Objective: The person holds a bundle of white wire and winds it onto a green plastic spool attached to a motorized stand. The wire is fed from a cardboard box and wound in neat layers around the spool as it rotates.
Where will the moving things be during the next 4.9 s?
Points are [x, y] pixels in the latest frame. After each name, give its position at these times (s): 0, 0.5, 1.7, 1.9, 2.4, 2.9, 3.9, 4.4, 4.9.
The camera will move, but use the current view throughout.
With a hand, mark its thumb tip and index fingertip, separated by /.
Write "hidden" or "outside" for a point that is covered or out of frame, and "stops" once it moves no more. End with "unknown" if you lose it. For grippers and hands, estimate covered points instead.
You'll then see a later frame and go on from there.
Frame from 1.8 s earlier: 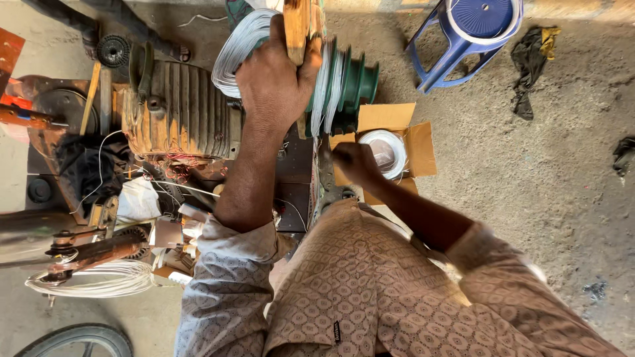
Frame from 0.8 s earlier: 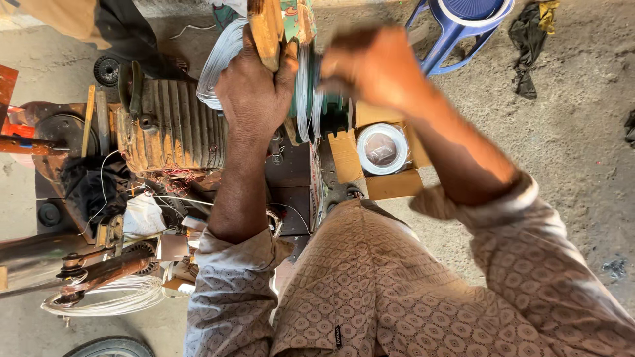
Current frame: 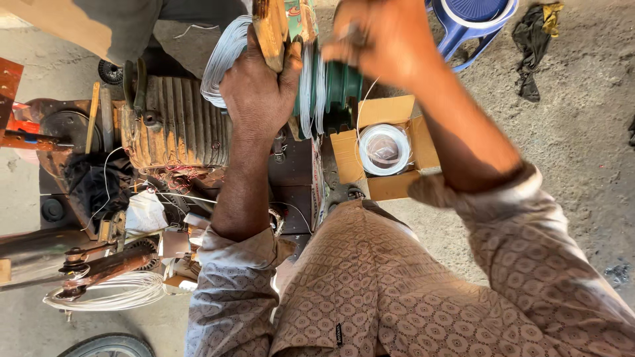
white wire strand: [365, 99] [320, 142] [338, 130] [321, 145] [340, 131] [370, 86] [322, 147] [372, 111] [328, 147]
right hand: [336, 58]/[345, 44] [323, 166]/[330, 162] [334, 121]/[342, 116] [326, 168]/[334, 166] [328, 123]/[336, 124] [333, 41]/[339, 34] [320, 157]/[322, 154] [335, 74]/[339, 63] [337, 178]/[340, 175]

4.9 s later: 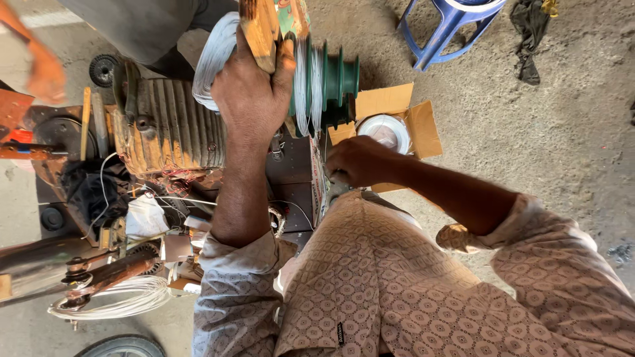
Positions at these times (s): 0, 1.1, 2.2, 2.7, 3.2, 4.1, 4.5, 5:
white wire strand: [325, 144] [318, 133] [346, 157] [324, 134] [378, 77] [336, 123] [373, 104] [319, 149]
left hand: [292, 49]/[242, 20] [291, 45]/[252, 24] [289, 49]/[249, 23] [291, 50]/[249, 26] [292, 48]/[245, 18] [293, 52]/[243, 24] [290, 54]/[247, 26] [291, 51]/[251, 29]
right hand: [336, 175]/[339, 172] [339, 137]/[335, 134] [338, 123]/[332, 121] [321, 134]/[328, 127] [333, 16]/[345, 1] [327, 117]/[328, 111] [337, 60]/[344, 48] [324, 166]/[329, 159]

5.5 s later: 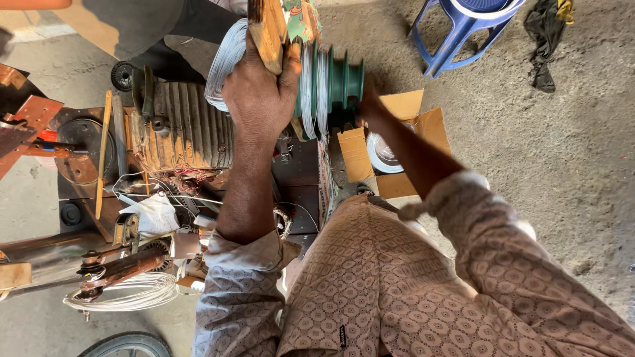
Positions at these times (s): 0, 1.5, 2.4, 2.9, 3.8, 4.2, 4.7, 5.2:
white wire strand: [365, 119] [381, 93] [369, 124] [325, 141] [361, 144] [341, 138] [403, 86] [332, 158]
left hand: [296, 52]/[259, 28] [300, 53]/[262, 31] [300, 54]/[261, 30] [299, 52]/[258, 29] [296, 53]/[265, 38] [294, 55]/[265, 40] [290, 53]/[271, 56] [292, 55]/[272, 59]
right hand: [337, 100]/[341, 106] [337, 47]/[349, 44] [334, 100]/[340, 93] [337, 152]/[335, 146] [338, 105]/[345, 100] [326, 138]/[335, 137] [345, 47]/[362, 39] [338, 178]/[343, 175]

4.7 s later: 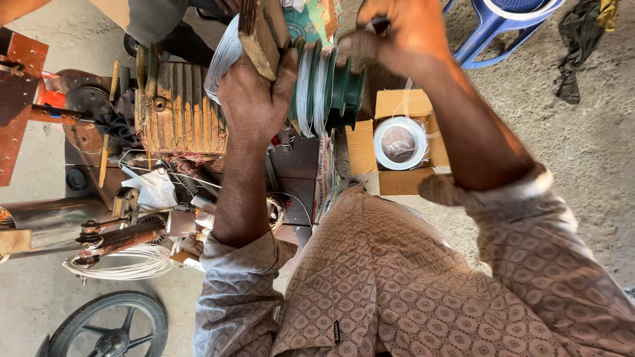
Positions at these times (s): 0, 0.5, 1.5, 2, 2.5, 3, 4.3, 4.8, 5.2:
white wire strand: [407, 94] [330, 156] [388, 115] [337, 151] [377, 107] [397, 107] [338, 131] [344, 147] [382, 79]
left hand: [293, 53]/[275, 52] [294, 56]/[275, 55] [296, 57]/[276, 51] [301, 55]/[274, 41] [302, 52]/[273, 36] [305, 48]/[273, 35] [302, 54]/[271, 36] [302, 53]/[274, 37] [300, 55]/[276, 44]
right hand: [352, 48]/[371, 41] [334, 177]/[339, 174] [359, 87]/[381, 77] [337, 171]/[343, 171] [360, 75]/[362, 81] [370, 55]/[391, 51] [353, 141]/[354, 142] [344, 156]/[350, 163] [364, 31]/[384, 23]

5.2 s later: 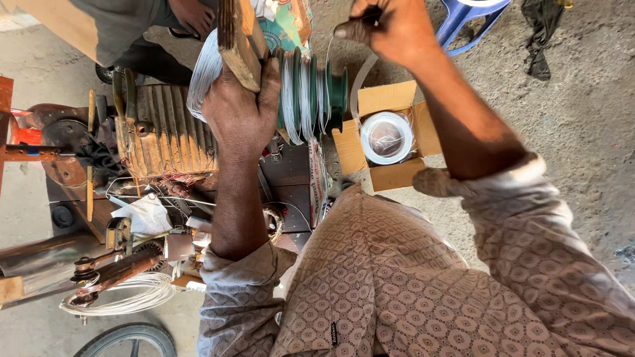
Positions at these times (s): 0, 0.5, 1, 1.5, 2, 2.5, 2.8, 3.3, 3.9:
white wire strand: [361, 77] [333, 140] [343, 119] [377, 123] [328, 148] [367, 100] [326, 146] [363, 108] [378, 86]
right hand: [337, 32]/[355, 23] [336, 146]/[341, 155] [326, 117]/[342, 110] [343, 90]/[348, 83] [331, 158]/[336, 163] [337, 64]/[336, 60] [329, 166]/[334, 162] [339, 66]/[337, 70] [332, 33]/[340, 29]

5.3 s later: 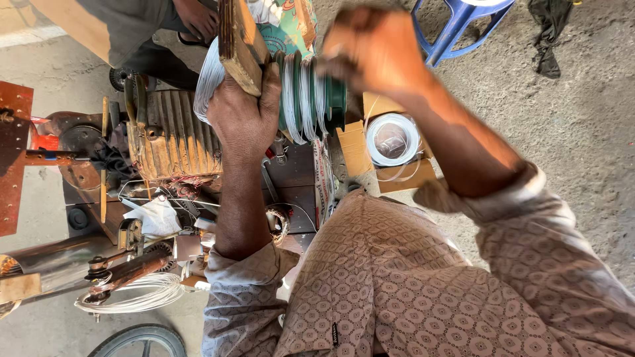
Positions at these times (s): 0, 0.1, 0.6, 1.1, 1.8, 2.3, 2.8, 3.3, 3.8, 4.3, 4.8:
white wire strand: [370, 111] [375, 101] [333, 128] [329, 146] [337, 137] [388, 96] [327, 146] [351, 103] [326, 130] [333, 143] [375, 90]
left hand: [275, 67]/[257, 69] [276, 68]/[257, 69] [274, 67]/[251, 62] [274, 69]/[252, 61] [275, 68]/[253, 65] [272, 70]/[254, 67] [273, 67]/[253, 63] [273, 66]/[253, 65] [275, 63]/[247, 52] [275, 63]/[248, 53] [274, 66]/[256, 65]
right hand: [331, 71]/[348, 62] [338, 59]/[344, 58] [340, 117]/[343, 117] [330, 155]/[342, 160] [337, 139]/[348, 141] [341, 49]/[348, 48] [343, 176]/[350, 173] [338, 144]/[335, 141] [333, 127]/[337, 123] [333, 143]/[336, 147] [331, 54]/[343, 51]

